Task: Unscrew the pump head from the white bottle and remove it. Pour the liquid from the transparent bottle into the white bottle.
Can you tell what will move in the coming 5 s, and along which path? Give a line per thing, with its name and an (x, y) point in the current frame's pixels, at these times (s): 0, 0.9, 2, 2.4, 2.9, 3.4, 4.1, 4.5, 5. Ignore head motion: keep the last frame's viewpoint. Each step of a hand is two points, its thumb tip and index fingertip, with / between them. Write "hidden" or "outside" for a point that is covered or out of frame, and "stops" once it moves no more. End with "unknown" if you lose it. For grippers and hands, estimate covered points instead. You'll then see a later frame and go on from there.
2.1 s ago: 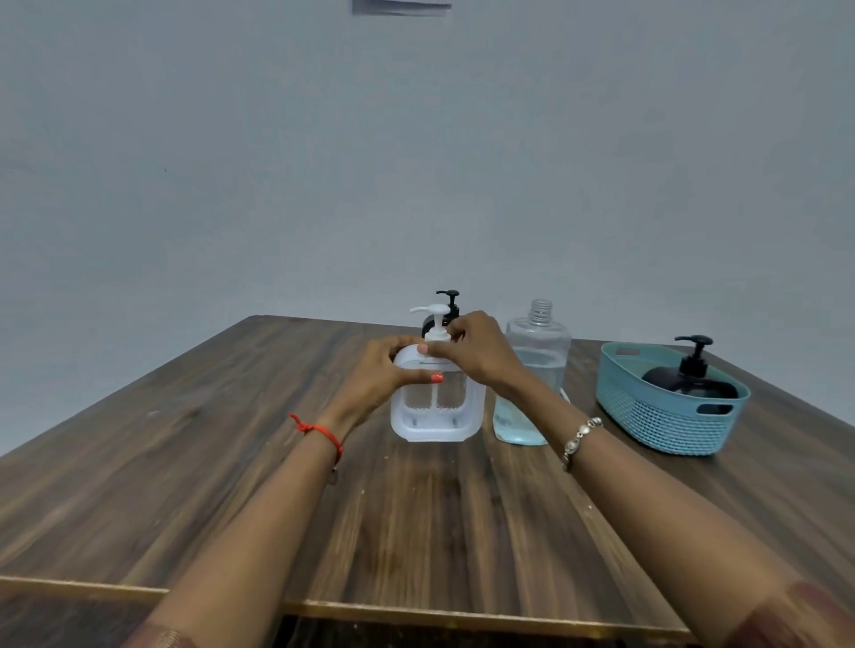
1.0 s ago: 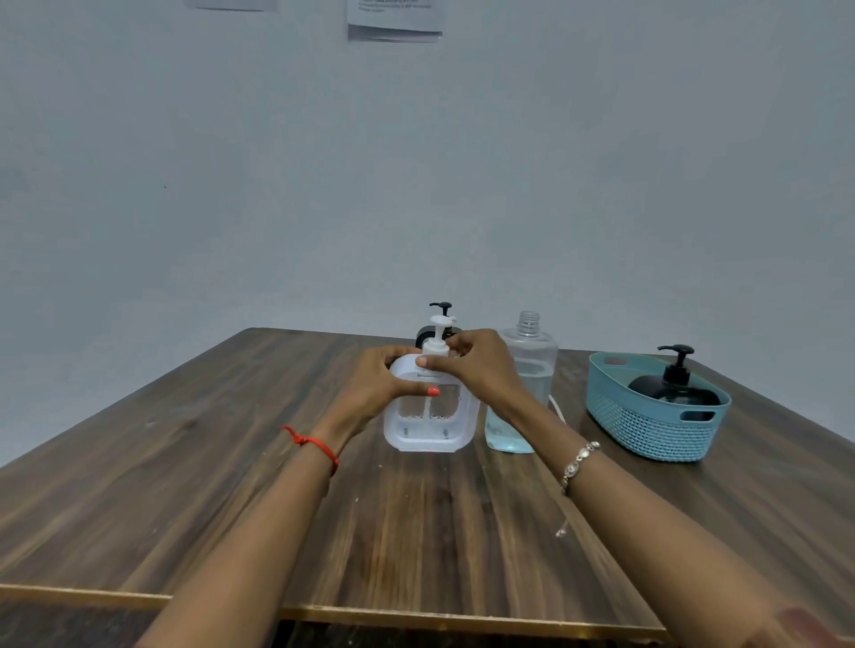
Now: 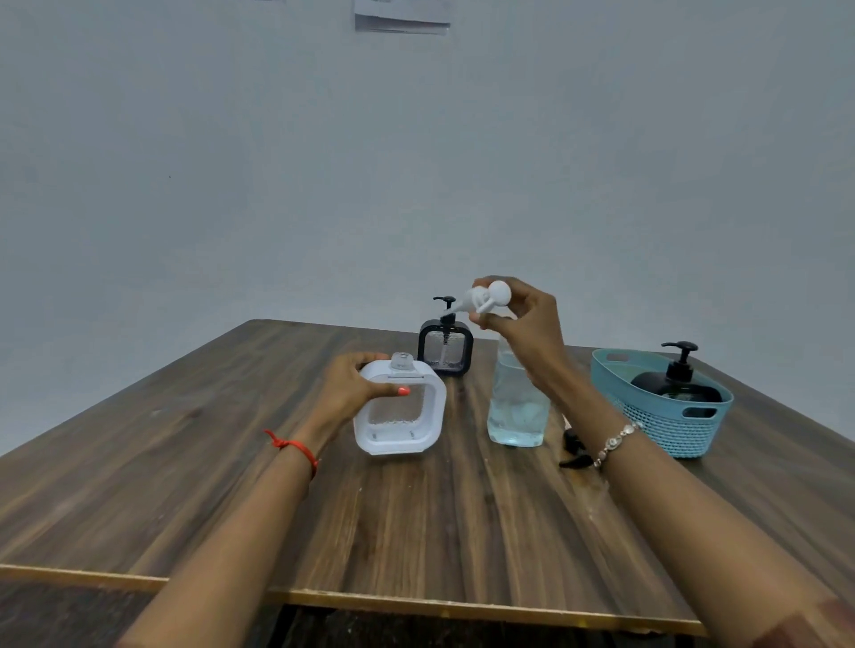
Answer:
white square dispenser bottle: (399, 408) (419, 392) (445, 374) (449, 372) (448, 376) (446, 376) (446, 381) stops
white pump head: (484, 298) (470, 455) stops
transparent refill bottle: (521, 383) (521, 383) (527, 383) (540, 353) (546, 355) (547, 355) stops
left hand: (408, 393)/(398, 364) (425, 369)/(406, 353) (450, 353)/(433, 334) (462, 359)/(443, 331) (471, 359)/(462, 347) (459, 363)/(451, 342) (460, 369)/(453, 352) (461, 371)/(452, 353) (461, 374)/(448, 359)
right hand: (471, 315)/(478, 287) (480, 461)/(467, 440) (504, 377)/(531, 351) (503, 362)/(534, 308) (523, 368)/(519, 317) (531, 376)/(519, 322) (535, 379)/(519, 322) stops

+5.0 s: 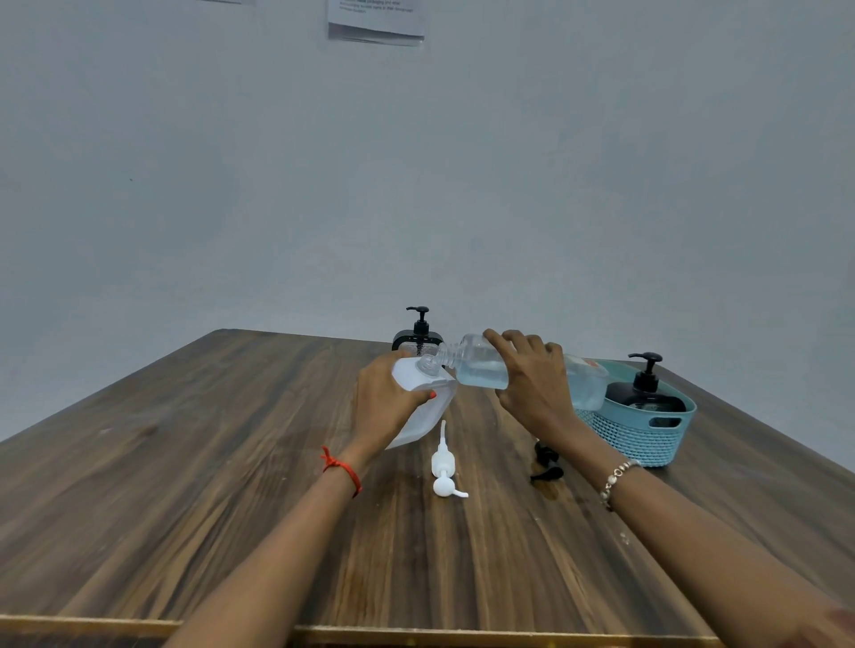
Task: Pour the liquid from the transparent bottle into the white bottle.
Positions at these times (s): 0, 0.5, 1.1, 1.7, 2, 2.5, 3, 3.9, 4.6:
transparent refill bottle: (522, 370) (520, 371) (518, 372) (517, 371) (518, 370) (518, 372) (517, 372) (508, 374) (503, 399)
left hand: (431, 387)/(418, 372) (433, 389)/(419, 365) (429, 391)/(415, 365) (428, 390)/(415, 368) (430, 391)/(416, 369) (428, 392)/(414, 369) (427, 393)/(414, 370) (423, 391)/(403, 364) (412, 389)/(396, 361)
right hand: (509, 393)/(493, 338) (507, 394)/(489, 337) (506, 394)/(487, 337) (505, 393)/(486, 336) (506, 392)/(486, 336) (506, 395)/(485, 339) (507, 396)/(485, 339) (484, 380)/(481, 327) (493, 398)/(495, 362)

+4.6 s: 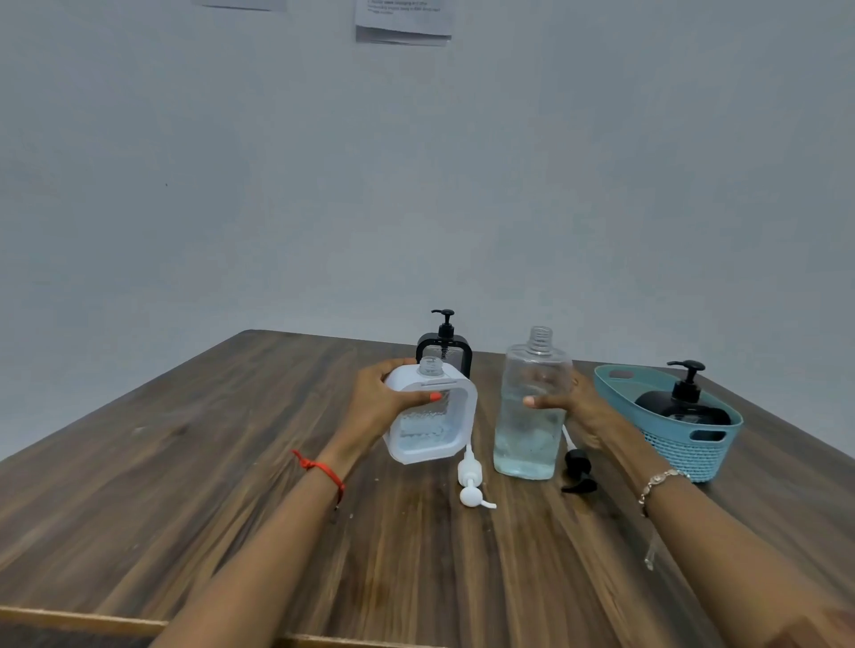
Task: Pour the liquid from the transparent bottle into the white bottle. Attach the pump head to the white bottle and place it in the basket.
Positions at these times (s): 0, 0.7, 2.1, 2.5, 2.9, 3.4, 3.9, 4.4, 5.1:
white square dispenser bottle: (430, 412) (424, 409) (452, 418) (452, 424) (461, 422) (469, 425) (472, 425) (474, 426) (475, 433)
white pump head: (470, 478) (471, 479) (460, 341) (459, 356) (470, 352) (478, 355) (481, 356) (485, 355) (486, 366)
left hand: (440, 396)/(423, 366) (434, 393)/(422, 363) (464, 402)/(457, 365) (463, 406)/(453, 371) (473, 405)/(464, 368) (481, 408)/(470, 369) (483, 407)/(472, 368) (486, 408)/(474, 371) (486, 417)/(475, 379)
right hand: (523, 406)/(525, 368) (489, 476)/(456, 469) (447, 361)/(459, 348) (482, 352)/(481, 342) (456, 375)/(465, 351) (460, 367)/(470, 366) (464, 378)/(466, 371) (463, 370)/(467, 362) (482, 353)/(477, 338)

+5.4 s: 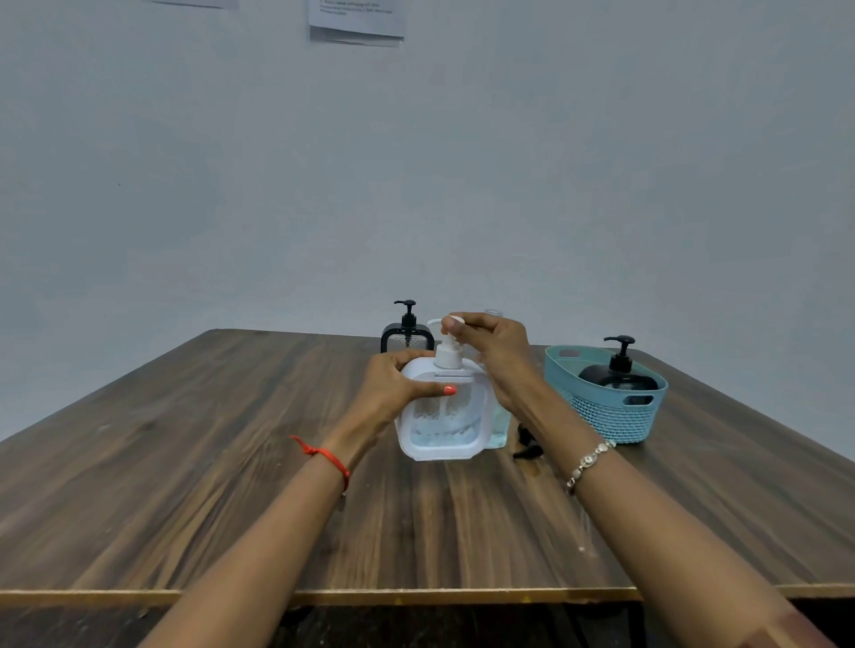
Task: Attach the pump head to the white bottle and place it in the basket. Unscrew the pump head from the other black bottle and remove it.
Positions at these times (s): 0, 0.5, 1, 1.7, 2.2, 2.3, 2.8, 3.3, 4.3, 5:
white square dispenser bottle: (445, 409) (512, 400) (597, 306) (592, 346) (588, 369) (588, 372) (589, 370) (596, 369) (579, 365) (579, 365)
white pump head: (449, 346) (518, 333) (607, 249) (600, 306) (596, 338) (597, 341) stops
left hand: (455, 391)/(445, 360) (532, 378)/(520, 345) (577, 301)/(569, 270) (579, 341)/(577, 324) (579, 370)/(568, 357) (577, 371)/(569, 359) (580, 365)/(571, 378) (604, 359)/(593, 364) (389, 333)/(362, 318) (394, 346)/(389, 338)
right hand: (448, 320)/(449, 317) (539, 392)/(524, 355) (631, 302)/(624, 266) (619, 340)/(610, 315) (631, 362)/(627, 369) (625, 357)/(615, 362) (630, 357)/(617, 363) (657, 306)/(646, 296) (417, 342)/(438, 323) (409, 342)/(430, 329)

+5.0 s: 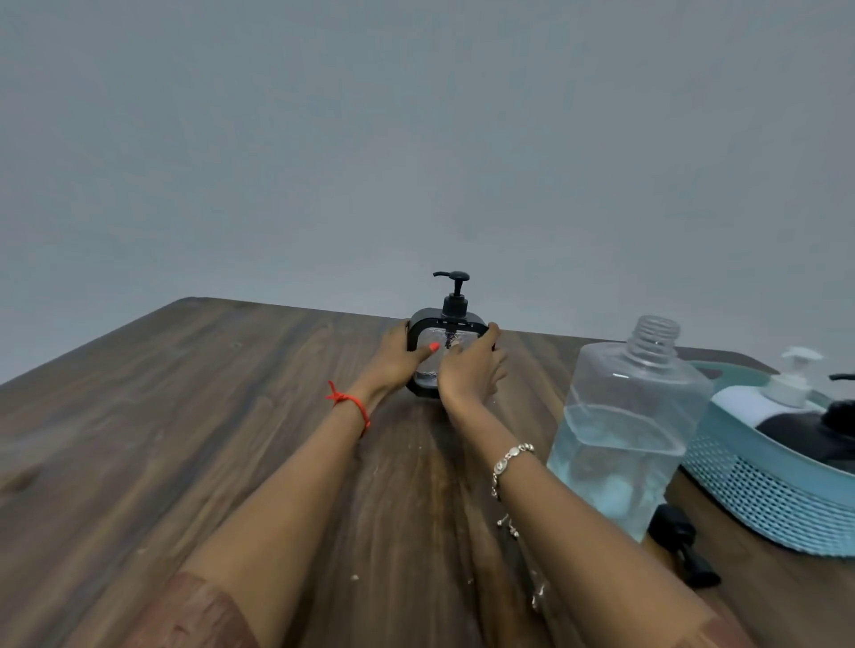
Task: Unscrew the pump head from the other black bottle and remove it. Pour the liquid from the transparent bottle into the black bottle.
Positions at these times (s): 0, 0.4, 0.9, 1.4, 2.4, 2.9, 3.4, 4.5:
transparent refill bottle: (625, 433) (625, 433) (625, 433) (625, 433) (625, 433) (625, 433) (625, 433) (625, 460)
black square dispenser bottle: (446, 354) (418, 393) (446, 513) (463, 544) (470, 530) (424, 508) (394, 476) (451, 455)
black pump head: (456, 297) (434, 303) (503, 380) (512, 412) (511, 391) (733, 316) (525, 621) (529, 612)
left hand: (435, 347)/(427, 333) (415, 375)/(399, 350) (439, 499)/(426, 434) (459, 533)/(442, 449) (452, 499)/(434, 449) (415, 485)/(391, 440) (387, 449)/(351, 414) (457, 455)/(415, 396)
right hand: (461, 344)/(491, 323) (429, 335)/(470, 327) (430, 428)/(462, 441) (500, 446)/(491, 387) (479, 428)/(480, 410) (668, 349)/(692, 291) (530, 597)/(487, 561) (598, 459)/(624, 416)

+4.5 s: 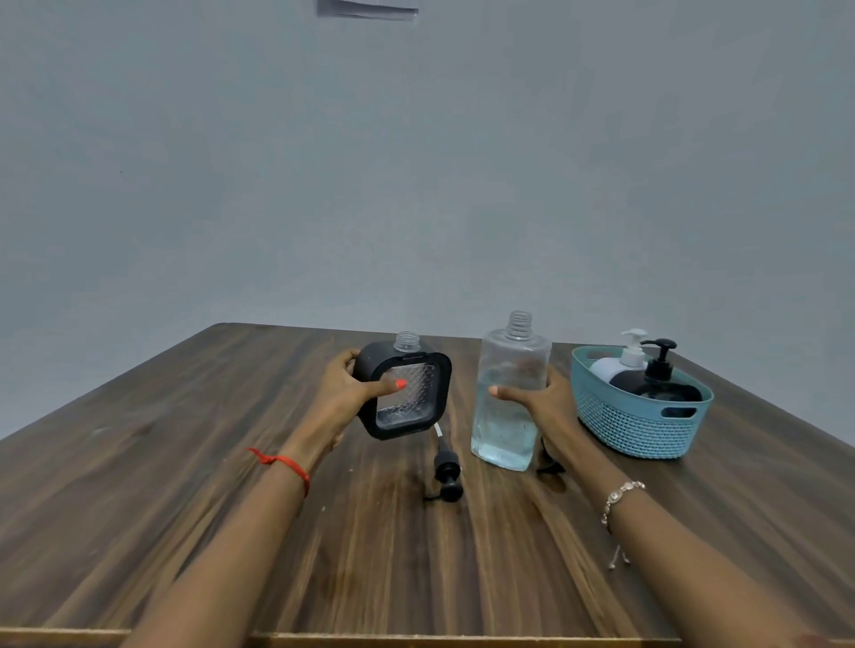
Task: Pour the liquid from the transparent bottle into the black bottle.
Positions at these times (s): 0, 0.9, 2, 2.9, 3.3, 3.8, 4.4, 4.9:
transparent refill bottle: (510, 395) (533, 350) (535, 349) (539, 355) stops
black square dispenser bottle: (402, 390) (412, 387) (418, 397) (422, 405) (421, 406) stops
left hand: (403, 386)/(382, 360) (426, 390)/(399, 352) (432, 399)/(403, 361) (436, 405)/(406, 366) (436, 406)/(407, 369) (437, 407)/(408, 370) stops
right hand: (488, 392)/(511, 371) (510, 360)/(503, 306) (528, 370)/(505, 314) (531, 373)/(508, 319) stops

